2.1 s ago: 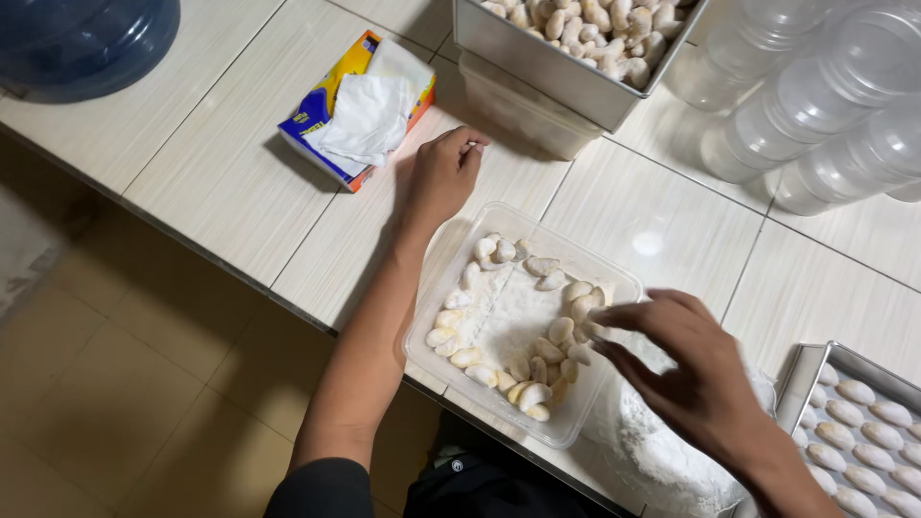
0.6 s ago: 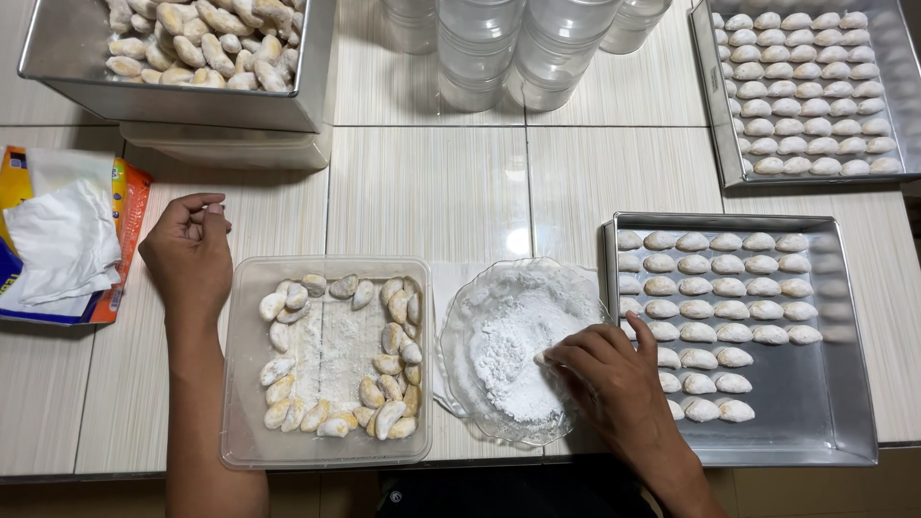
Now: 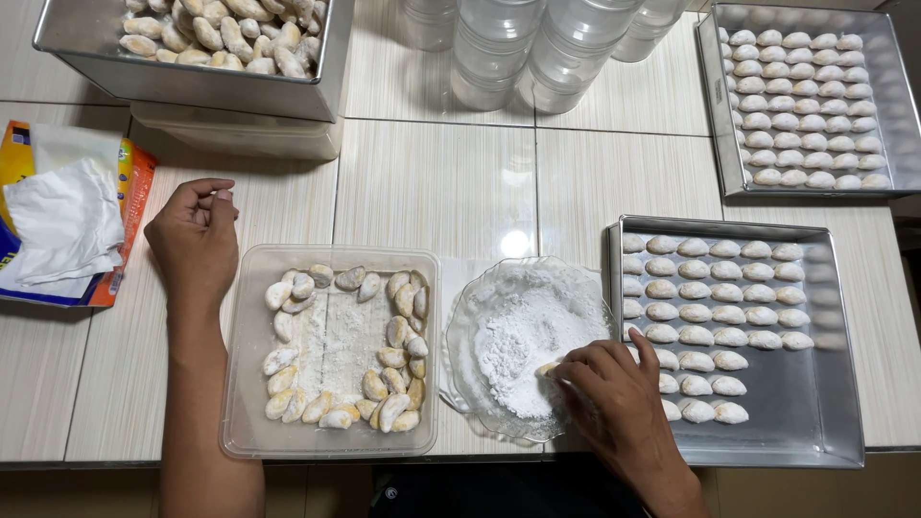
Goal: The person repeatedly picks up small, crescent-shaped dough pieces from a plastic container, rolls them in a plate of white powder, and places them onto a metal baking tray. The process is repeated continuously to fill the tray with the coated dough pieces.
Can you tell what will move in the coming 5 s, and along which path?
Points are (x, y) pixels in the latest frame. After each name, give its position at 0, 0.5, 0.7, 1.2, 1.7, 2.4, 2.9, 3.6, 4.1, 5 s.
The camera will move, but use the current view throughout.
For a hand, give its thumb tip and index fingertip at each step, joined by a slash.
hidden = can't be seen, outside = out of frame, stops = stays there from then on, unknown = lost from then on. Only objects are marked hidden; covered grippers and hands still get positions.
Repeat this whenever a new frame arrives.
crescent-shaped dough piece: (545, 370) (542, 380) (542, 383) (531, 388) (533, 387) (535, 388) (539, 387) (549, 377) stops
right hand: (566, 389)/(556, 376) (543, 389)/(548, 391) (553, 393)/(544, 388) (539, 406)/(528, 393) (546, 399)/(533, 387) (537, 396)/(529, 390) (542, 397)/(538, 391) (557, 392)/(546, 378) (559, 374)/(560, 372) (572, 385)/(541, 375)

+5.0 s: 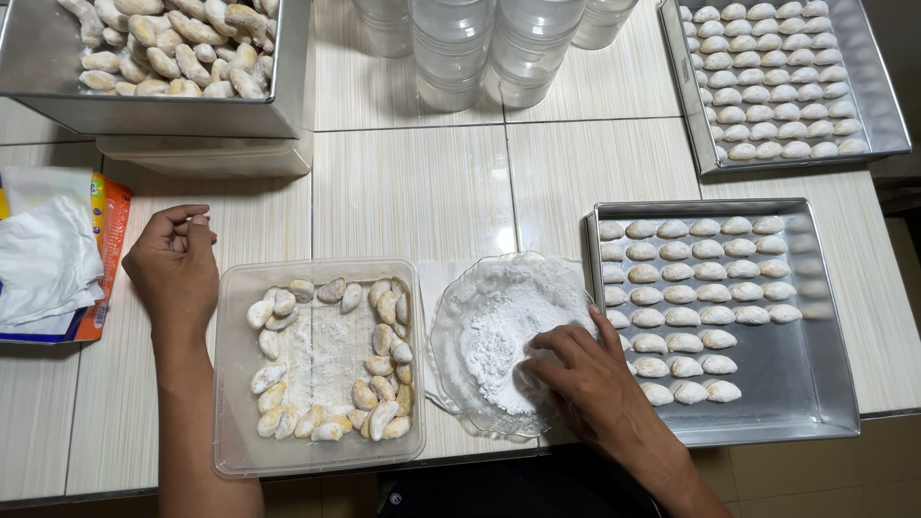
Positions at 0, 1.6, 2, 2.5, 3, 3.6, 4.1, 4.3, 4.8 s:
crescent-shaped dough piece: (528, 370) (768, 338) (761, 338) (757, 336) (759, 332) (749, 344) stops
left hand: (194, 221)/(205, 212) (173, 222)/(181, 200) unknown
right hand: (556, 379)/(524, 372) (766, 351)/(771, 334) (765, 351)/(767, 336) (763, 348)/(763, 335) (768, 344)/(763, 335) (528, 375)/(548, 381) (533, 358)/(525, 361) (530, 353)/(525, 353) (519, 348)/(510, 349)

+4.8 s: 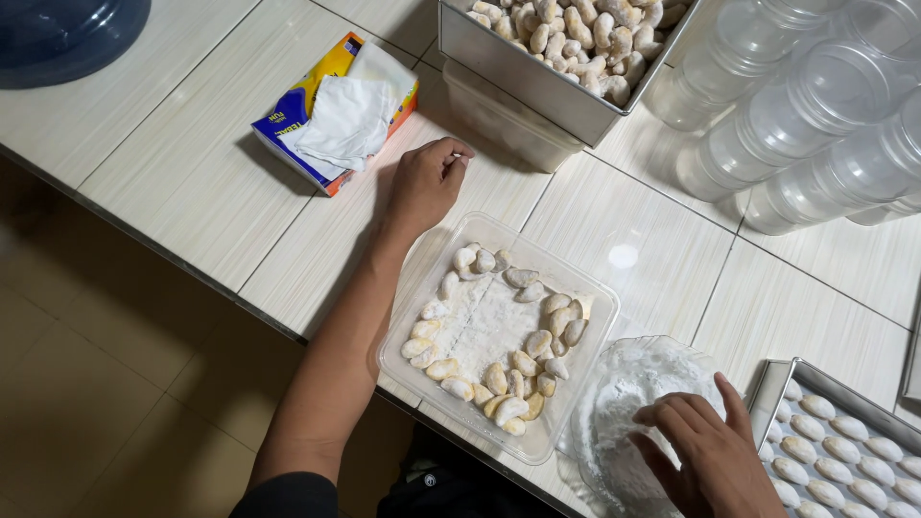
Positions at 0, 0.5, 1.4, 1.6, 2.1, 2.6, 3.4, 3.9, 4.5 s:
crescent-shaped dough piece: (509, 410) (509, 410) (502, 414) (514, 413) (666, 450) (640, 470) (645, 476) (646, 468) (641, 463)
right hand: (650, 431)/(642, 427) (552, 424)/(532, 416) (522, 406)/(520, 418) (537, 400)/(530, 405) (692, 480)/(677, 458) (656, 501)/(637, 470) (663, 502)/(655, 478) (672, 495)/(661, 468) (662, 489)/(653, 461)

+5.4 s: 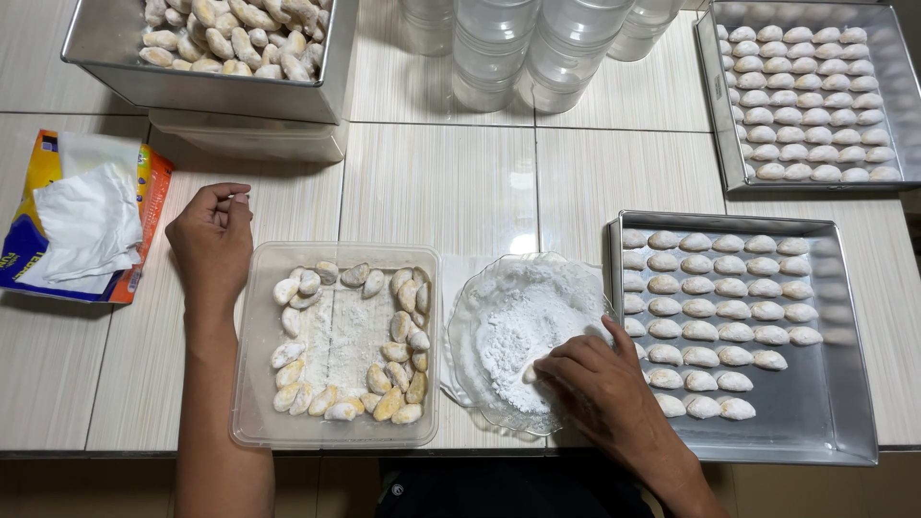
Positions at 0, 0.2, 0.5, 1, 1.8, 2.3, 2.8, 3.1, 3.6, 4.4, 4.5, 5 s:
right hand: (546, 382)/(537, 371) (548, 383)/(538, 371) (553, 384)/(538, 370) (562, 379)/(544, 361) (552, 384)/(538, 374) (546, 385)/(537, 377) (552, 389)/(536, 373) (554, 386)/(542, 368) (547, 376)/(549, 364) (580, 381)/(542, 369) (562, 375)/(546, 367) (557, 375)/(546, 363)

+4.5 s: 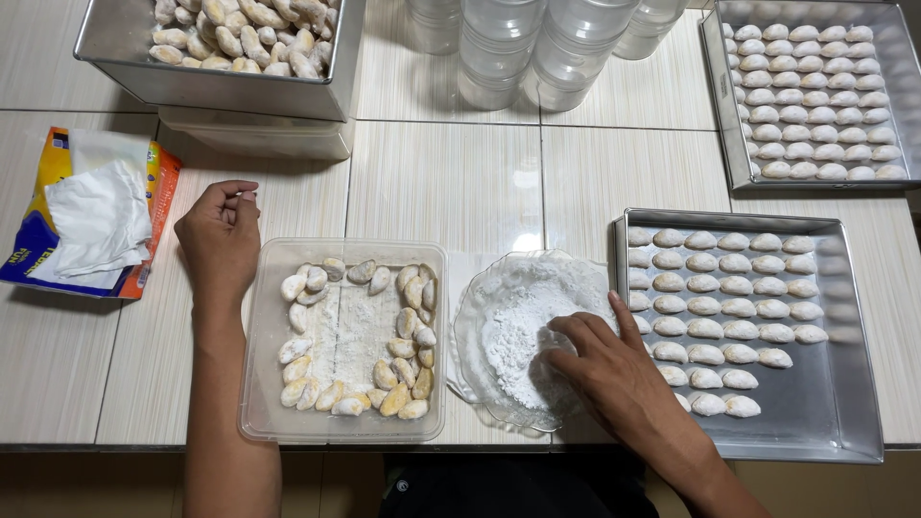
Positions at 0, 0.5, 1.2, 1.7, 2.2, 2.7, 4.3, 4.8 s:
crescent-shaped dough piece: (544, 360) (542, 364) (545, 354) (548, 343) (547, 348) (567, 348) (785, 381) (778, 378)
right hand: (566, 371)/(550, 363) (561, 371)/(550, 359) (567, 358)/(553, 347) (569, 352)/(553, 332) (566, 358)/(554, 334) (586, 358)/(574, 340) (791, 393)/(786, 378) (786, 390)/(781, 375)

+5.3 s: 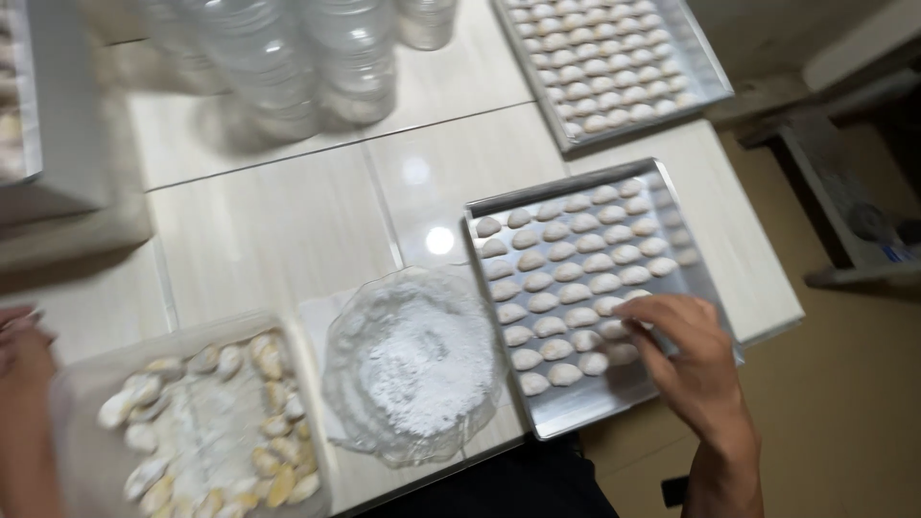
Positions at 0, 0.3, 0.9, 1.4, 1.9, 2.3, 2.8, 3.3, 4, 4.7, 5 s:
crescent-shaped dough piece: (292, 406) (292, 406) (292, 406) (292, 406) (316, 398) (337, 392) (365, 383) (430, 392) (424, 386) (414, 410) (418, 404)
right hand: (634, 334)/(617, 319) (468, 380)/(456, 381) (426, 372)/(409, 384) (276, 439)/(280, 433) (281, 419)/(292, 417) (263, 427)/(273, 416) (369, 387)/(364, 385) (447, 390)/(432, 392) (442, 391)/(429, 387) (426, 417)/(414, 415) (432, 408)/(421, 409)

